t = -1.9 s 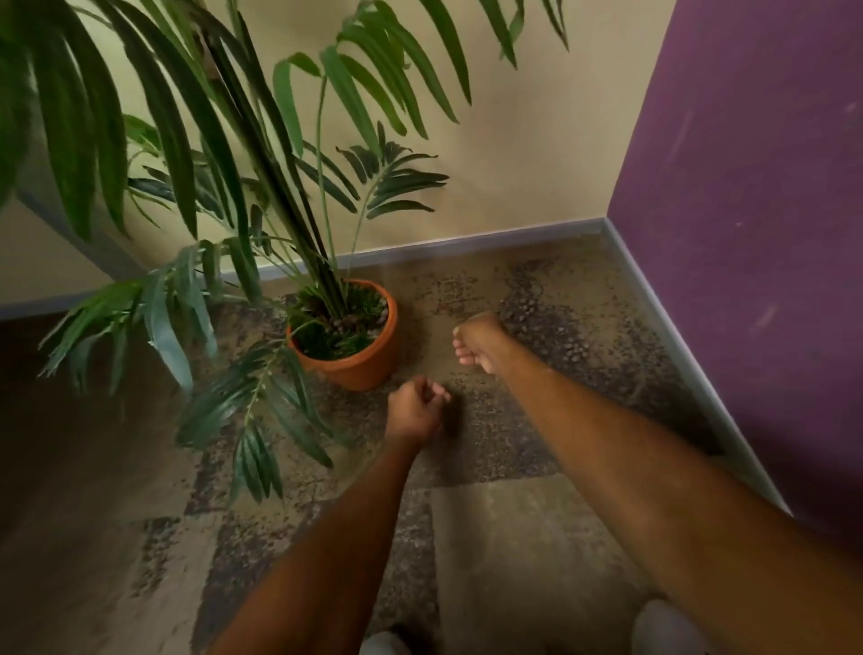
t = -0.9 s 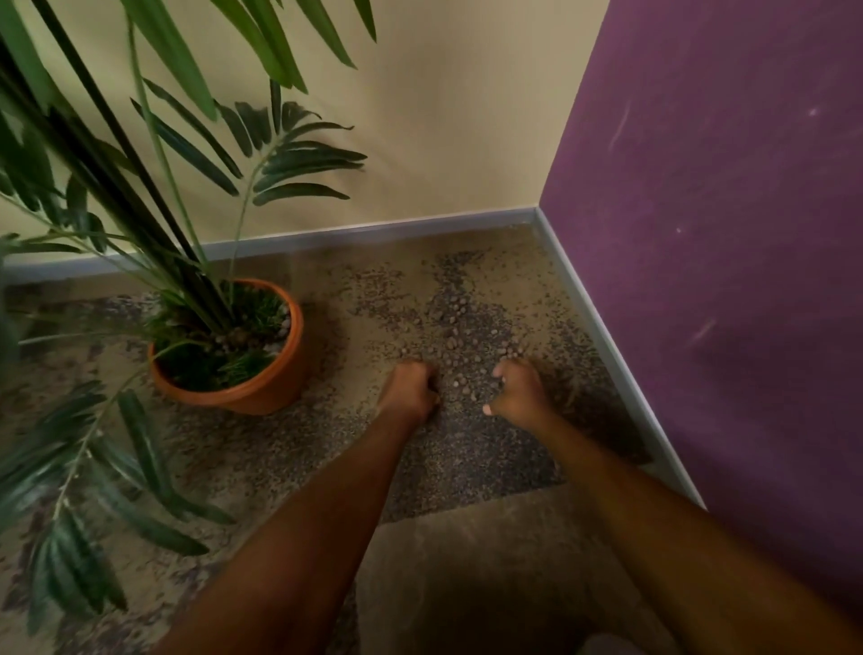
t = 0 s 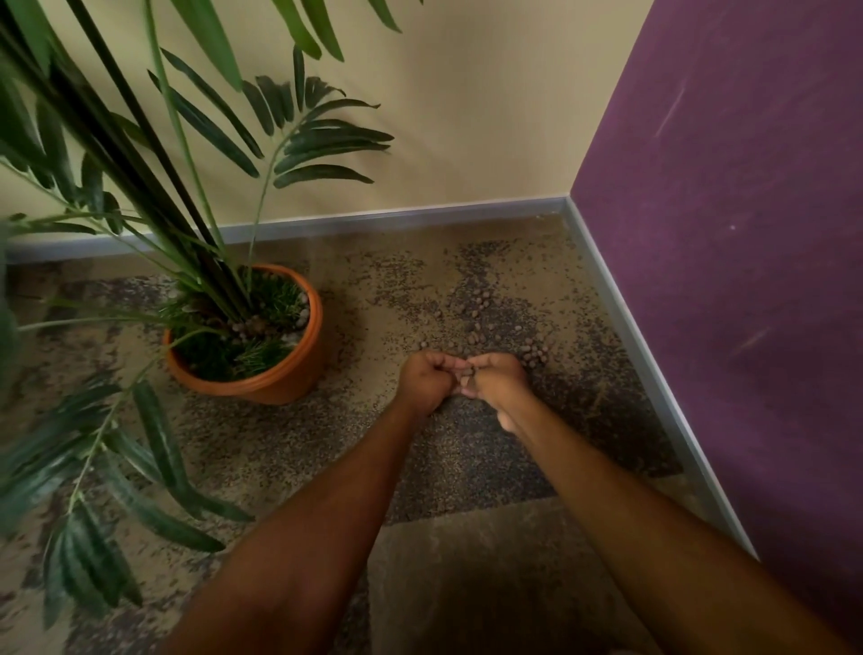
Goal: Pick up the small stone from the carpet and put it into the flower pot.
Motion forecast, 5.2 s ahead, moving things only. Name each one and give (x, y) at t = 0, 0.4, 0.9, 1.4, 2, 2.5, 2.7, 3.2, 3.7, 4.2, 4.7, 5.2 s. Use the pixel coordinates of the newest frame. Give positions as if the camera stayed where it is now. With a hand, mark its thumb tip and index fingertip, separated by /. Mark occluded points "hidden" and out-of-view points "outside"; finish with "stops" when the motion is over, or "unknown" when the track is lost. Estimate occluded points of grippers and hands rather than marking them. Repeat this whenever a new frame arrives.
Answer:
handful of small brown stones: (467, 374) (449, 374) (278, 372) (166, 421) hidden hidden hidden hidden hidden hidden hidden hidden
handful of small brown stones: (531, 352) (531, 352) (531, 352) (531, 352) (531, 352) (531, 352) (531, 352) (531, 352) (527, 351) (503, 360) (478, 361) (480, 363)
left hand: (453, 386)/(458, 375) (450, 368)/(456, 359) (333, 321)/(346, 313) (256, 343)/(264, 327) (299, 327)/(307, 307) (437, 348)/(436, 332) (449, 374)/(427, 348) (440, 374)/(423, 346) (454, 374)/(440, 345) (454, 367)/(456, 358) (464, 369)/(469, 367) (472, 373)/(478, 367)
right hand: (466, 389)/(466, 370) (469, 374)/(458, 356) (361, 326)/(343, 305) (309, 355)/(271, 318) (326, 326)/(298, 303) (489, 317)/(480, 305) (522, 350)/(533, 341) (521, 385)/(544, 343) (517, 387)/(523, 354) (499, 386)/(503, 361) (490, 373)/(484, 364) (489, 372)/(484, 359)

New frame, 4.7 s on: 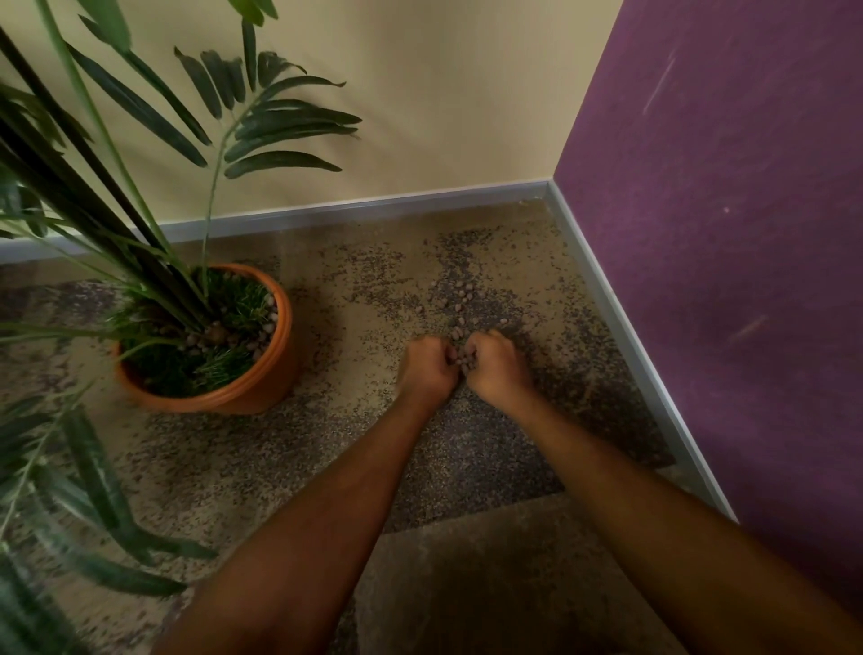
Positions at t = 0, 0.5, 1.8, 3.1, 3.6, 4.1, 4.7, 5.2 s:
handful of small brown stones: (462, 359) (464, 361) (262, 304) (236, 306) hidden hidden (223, 323) (223, 323)
left hand: (448, 367)/(454, 365) (457, 371)/(462, 365) (251, 328)/(254, 314) (197, 294)/(185, 292) (243, 287)/(248, 280) (407, 326)/(401, 321) (436, 369)/(396, 307) (446, 353)/(442, 320)
right hand: (475, 370)/(469, 361) (475, 369)/(469, 356) (274, 323)/(253, 304) (237, 305)/(223, 298) (293, 278)/(274, 268) (500, 296)/(494, 286) (476, 377)/(511, 319) (462, 355)/(471, 329)

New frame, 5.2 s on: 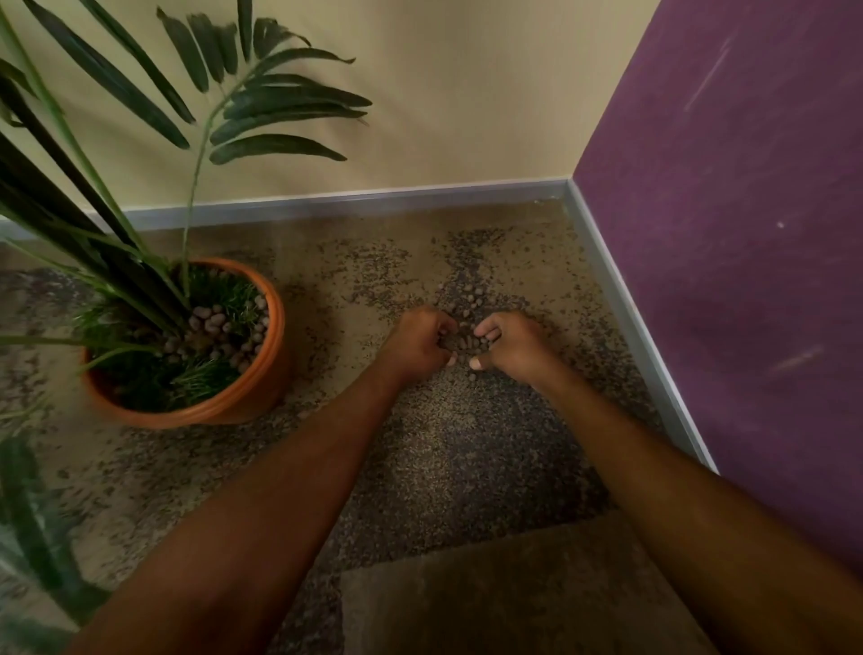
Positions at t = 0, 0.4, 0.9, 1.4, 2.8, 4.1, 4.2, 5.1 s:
handful of small brown stones: (465, 343) (461, 346) (455, 340) (459, 343) (321, 283) hidden hidden (237, 337)
left hand: (452, 364)/(448, 327) (449, 378)/(448, 328) (440, 355)/(450, 335) (446, 348)/(449, 337) (302, 293)/(307, 283) (270, 275)/(283, 284) (306, 274)/(320, 287) (429, 327)/(424, 300)
right hand: (469, 367)/(479, 338) (462, 399)/(473, 324) (452, 361)/(459, 335) (466, 352)/(461, 335) (332, 302)/(311, 276) (315, 280)/(301, 284) (349, 287)/(335, 286) (490, 311)/(483, 290)

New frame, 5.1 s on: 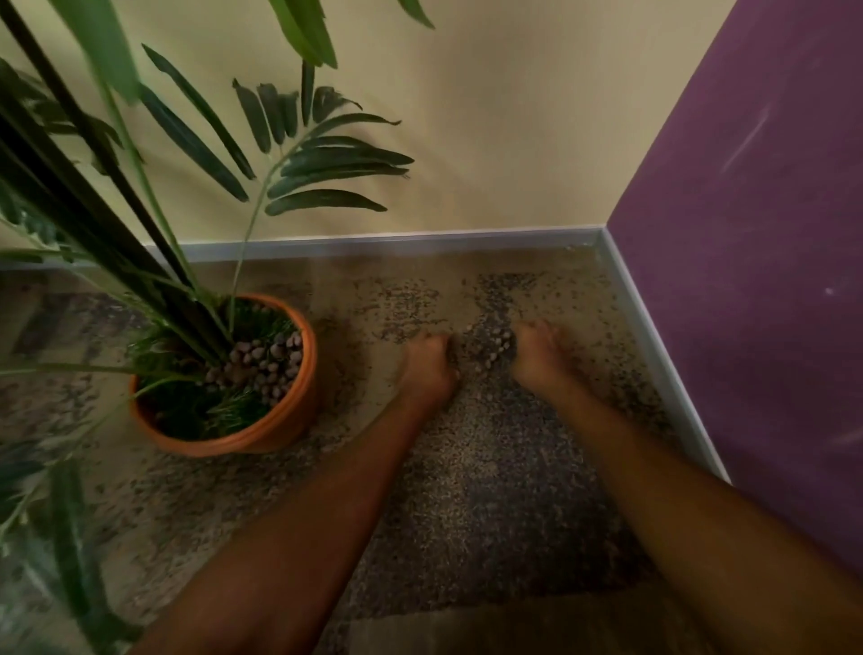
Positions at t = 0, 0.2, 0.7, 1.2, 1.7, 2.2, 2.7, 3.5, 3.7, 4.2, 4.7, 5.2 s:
handful of small brown stones: (488, 343) (486, 343) (478, 345) (481, 367) (482, 387) (477, 388) (480, 389) (478, 390) (465, 382) (370, 341) (236, 351) (221, 342)
left hand: (455, 369)/(452, 342) (462, 355)/(458, 328) (462, 341)/(467, 337) (464, 369)/(469, 364) (469, 398)/(470, 387) (464, 397)/(465, 393) (471, 395)/(478, 386) (468, 393)/(476, 388) (460, 378)/(470, 375) (367, 334)/(376, 326) (225, 318)/(247, 316) (212, 292)/(262, 306)
right hand: (517, 357)/(511, 335) (506, 347)/(499, 335) (493, 353)/(488, 350) (500, 381)/(490, 371) (480, 434)/(489, 382) (479, 414)/(486, 385) (485, 389)/(479, 377) (488, 383)/(476, 381) (479, 369)/(467, 365) (376, 320)/(365, 314) (249, 324)/(243, 304) (225, 285)/(192, 309)

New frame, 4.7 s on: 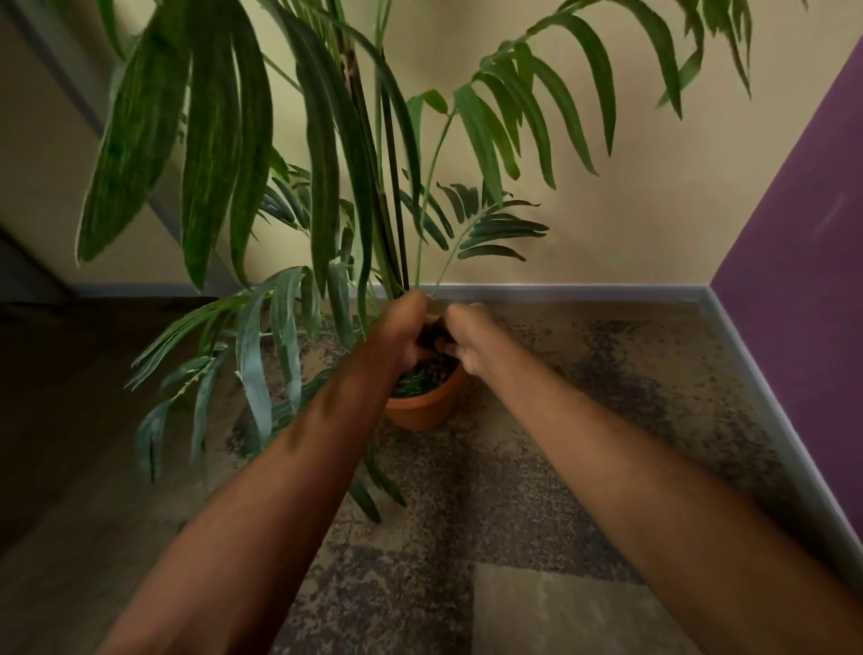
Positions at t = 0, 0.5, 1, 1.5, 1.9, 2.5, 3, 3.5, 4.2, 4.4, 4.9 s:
handful of small brown stones: hidden hidden hidden hidden hidden hidden hidden (585, 398) (587, 400) (605, 396) hidden
left hand: (431, 315)/(446, 313) (427, 299)/(449, 311) (431, 294)/(449, 315) (504, 309)/(513, 323) (553, 378)/(560, 384) (507, 372)/(504, 354) (505, 367)/(506, 367) (573, 413)/(571, 413) (595, 424)/(591, 428) (600, 422)/(596, 424) (593, 415)/(596, 425)
right hand: (437, 323)/(429, 313) (427, 298)/(409, 310) (445, 285)/(428, 310) (540, 298)/(523, 317) (593, 360)/(590, 364) (582, 407)/(572, 387) (594, 404)/(572, 394) (598, 405)/(587, 402) (597, 401)/(588, 402) (613, 401)/(603, 400) (618, 421)/(616, 416)

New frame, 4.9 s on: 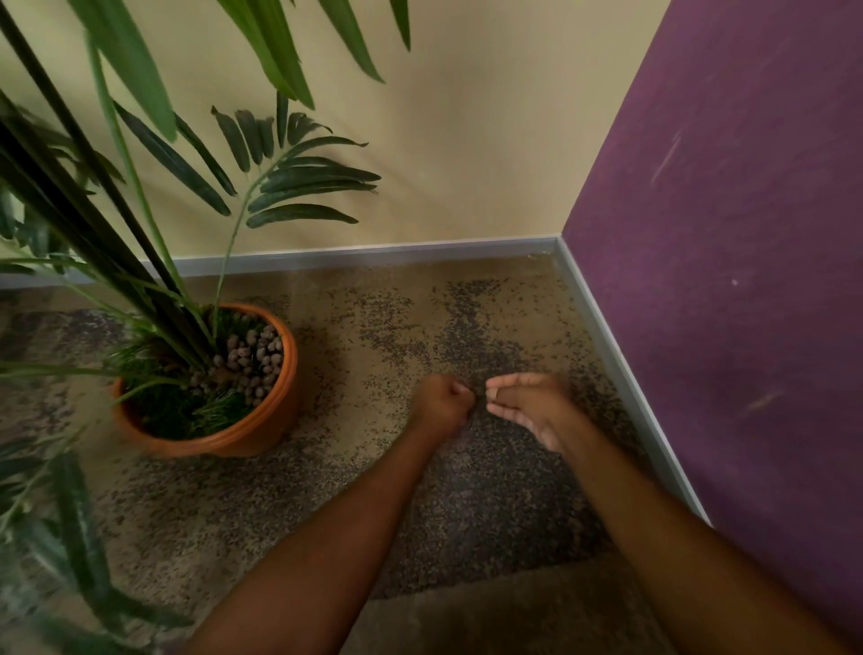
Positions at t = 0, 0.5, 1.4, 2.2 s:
left hand: (464, 394)/(468, 404) (446, 378)/(452, 381) (286, 381)/(327, 382) (328, 422)/(352, 409)
right hand: (489, 396)/(488, 389) (453, 375)/(435, 370) (282, 324)/(272, 328) (298, 324)/(286, 341)

